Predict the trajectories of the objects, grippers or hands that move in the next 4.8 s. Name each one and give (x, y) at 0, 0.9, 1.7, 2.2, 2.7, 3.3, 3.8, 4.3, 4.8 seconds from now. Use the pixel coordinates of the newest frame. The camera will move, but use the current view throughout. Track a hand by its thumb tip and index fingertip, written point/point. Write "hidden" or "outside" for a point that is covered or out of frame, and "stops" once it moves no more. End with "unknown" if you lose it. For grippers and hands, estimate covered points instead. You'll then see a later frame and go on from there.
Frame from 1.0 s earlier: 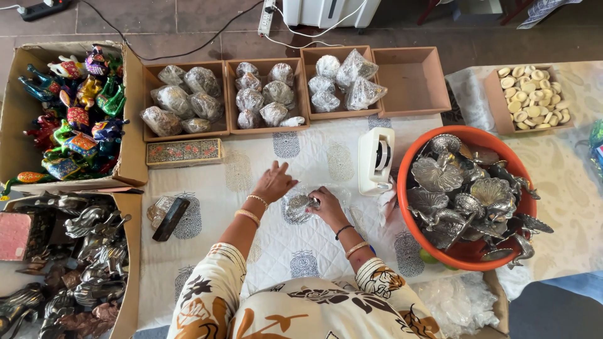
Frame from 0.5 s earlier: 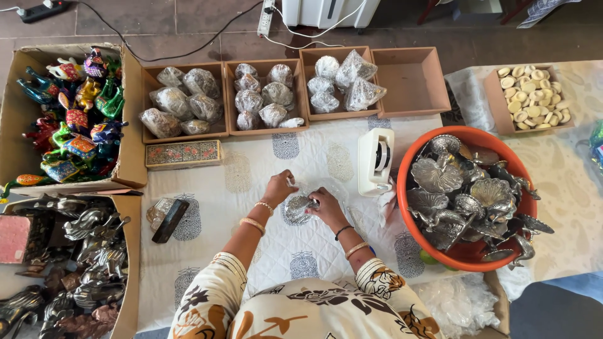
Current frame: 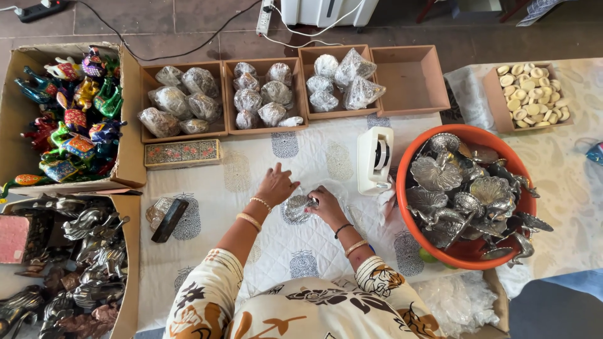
left hand: (300, 184)/(285, 187) (294, 183)/(294, 178) (290, 178)/(292, 173) (294, 188)/(285, 196) (302, 206)/(305, 202) (292, 216)/(303, 202) stops
right hand: (306, 210)/(310, 198) (306, 210)/(309, 198) (306, 208)/(310, 197) (305, 210)/(308, 198) (307, 210)/(311, 198) (307, 206)/(306, 190) (312, 197)/(313, 192) (321, 235)/(318, 223) (306, 189)/(299, 188)

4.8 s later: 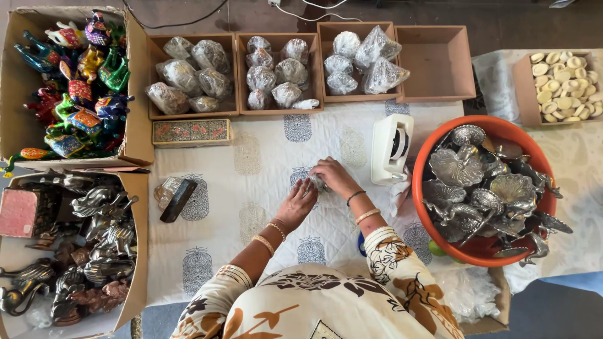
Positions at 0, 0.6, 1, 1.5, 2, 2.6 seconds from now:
right hand: (319, 175)/(312, 174) (366, 255)/(355, 237) (423, 241)/(419, 241) (342, 185)/(334, 180) (324, 182)/(320, 179) (318, 185)/(324, 183)

